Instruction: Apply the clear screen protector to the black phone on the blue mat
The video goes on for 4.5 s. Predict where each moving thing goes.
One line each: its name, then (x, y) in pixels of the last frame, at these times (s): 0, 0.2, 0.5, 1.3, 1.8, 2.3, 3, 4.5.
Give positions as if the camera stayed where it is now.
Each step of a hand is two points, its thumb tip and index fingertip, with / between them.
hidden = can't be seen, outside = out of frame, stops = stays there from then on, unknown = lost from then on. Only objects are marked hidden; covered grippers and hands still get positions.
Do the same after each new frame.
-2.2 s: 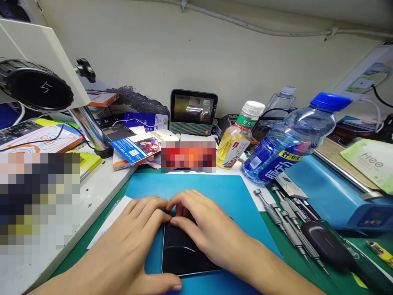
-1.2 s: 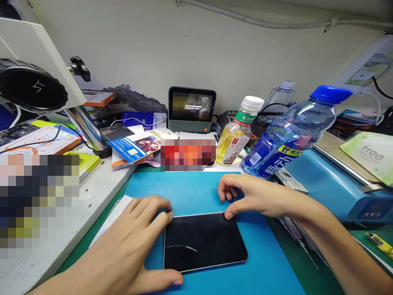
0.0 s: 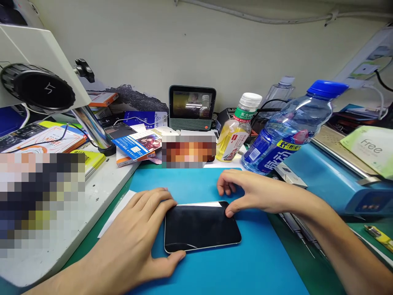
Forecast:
black phone: (201, 225) (198, 222) (195, 214) (194, 212) (191, 219) stops
clear screen protector: (201, 225) (198, 221) (195, 213) (194, 211) (191, 218) stops
left hand: (174, 240)/(178, 206) (174, 236)/(175, 204) (174, 230)/(172, 199) (177, 233)/(174, 194) (179, 239)/(175, 197) (181, 242)/(176, 201) (185, 250)/(168, 202) (182, 246)/(170, 204)
right hand: (222, 214)/(222, 196) (223, 218)/(222, 196) (220, 214)/(214, 192) (205, 229)/(204, 194) (190, 236)/(197, 199) (187, 229)/(192, 202) (182, 241)/(172, 205) (188, 236)/(180, 206)

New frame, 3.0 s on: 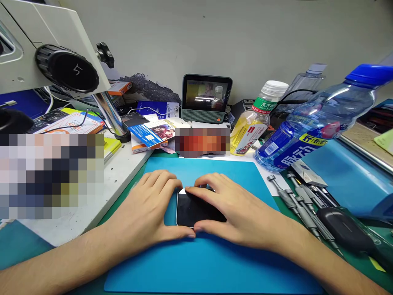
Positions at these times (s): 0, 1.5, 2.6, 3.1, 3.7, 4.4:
left hand: (198, 235)/(182, 190) (195, 231)/(184, 191) (179, 222)/(190, 204) (177, 223)/(189, 202) (175, 224)/(189, 205) (176, 225)/(189, 205)
right hand: (196, 226)/(186, 192) (201, 223)/(193, 194) (204, 225)/(194, 191) stops

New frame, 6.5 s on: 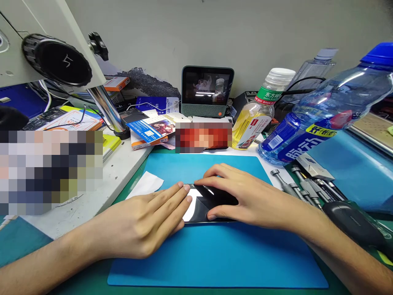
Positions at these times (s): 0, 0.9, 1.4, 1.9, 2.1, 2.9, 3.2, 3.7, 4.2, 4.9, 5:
left hand: (178, 219)/(192, 201) (177, 219)/(191, 200) (179, 219)/(192, 200) (183, 225)/(191, 199) (189, 232)/(194, 186) (192, 225)/(192, 181) (191, 223)/(193, 187) (190, 222)/(193, 186) (190, 221)/(193, 182) (194, 220)/(194, 179) (192, 218)/(193, 181)
right hand: (206, 221)/(195, 186) (207, 222)/(195, 184) (204, 231)/(194, 183) (203, 223)/(195, 187) (203, 222)/(195, 186) (203, 224)/(194, 187) (203, 225)/(193, 187) (204, 223)/(192, 188) stops

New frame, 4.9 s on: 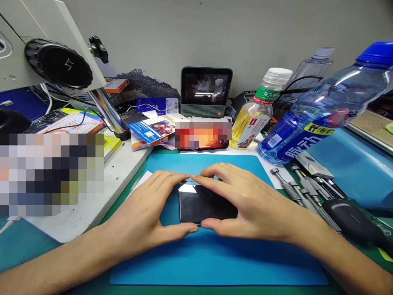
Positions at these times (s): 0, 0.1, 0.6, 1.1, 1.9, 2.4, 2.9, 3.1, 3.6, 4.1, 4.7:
clear screen protector: (209, 200) (210, 199) (210, 187) (215, 186) (220, 200) (219, 201) stops
left hand: (195, 219)/(194, 179) (193, 217)/(193, 180) (185, 199)/(183, 168) (183, 200)/(182, 166) (192, 222)/(192, 183) (189, 220)/(191, 184) (195, 228)/(193, 185) stops
right hand: (204, 220)/(192, 181) (204, 220)/(193, 179) (227, 202)/(212, 149) (252, 205)/(247, 147) (253, 206)/(245, 168) (251, 213)/(241, 171) (251, 218)/(238, 175) (250, 218)/(238, 175) (251, 217)/(236, 176) stops

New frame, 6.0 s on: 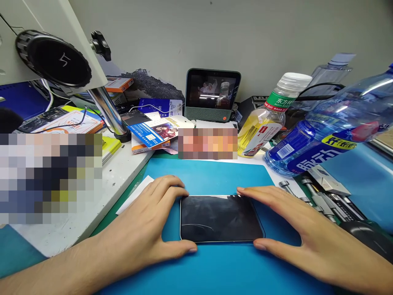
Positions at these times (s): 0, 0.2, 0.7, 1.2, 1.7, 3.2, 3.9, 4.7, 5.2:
left hand: (191, 240)/(188, 198) (192, 241)/(187, 198) (194, 248)/(189, 196) (164, 208)/(177, 214) (168, 215)/(184, 215) (186, 242)/(180, 220) (188, 243)/(181, 220) (191, 244)/(180, 221) (192, 243)/(180, 224)

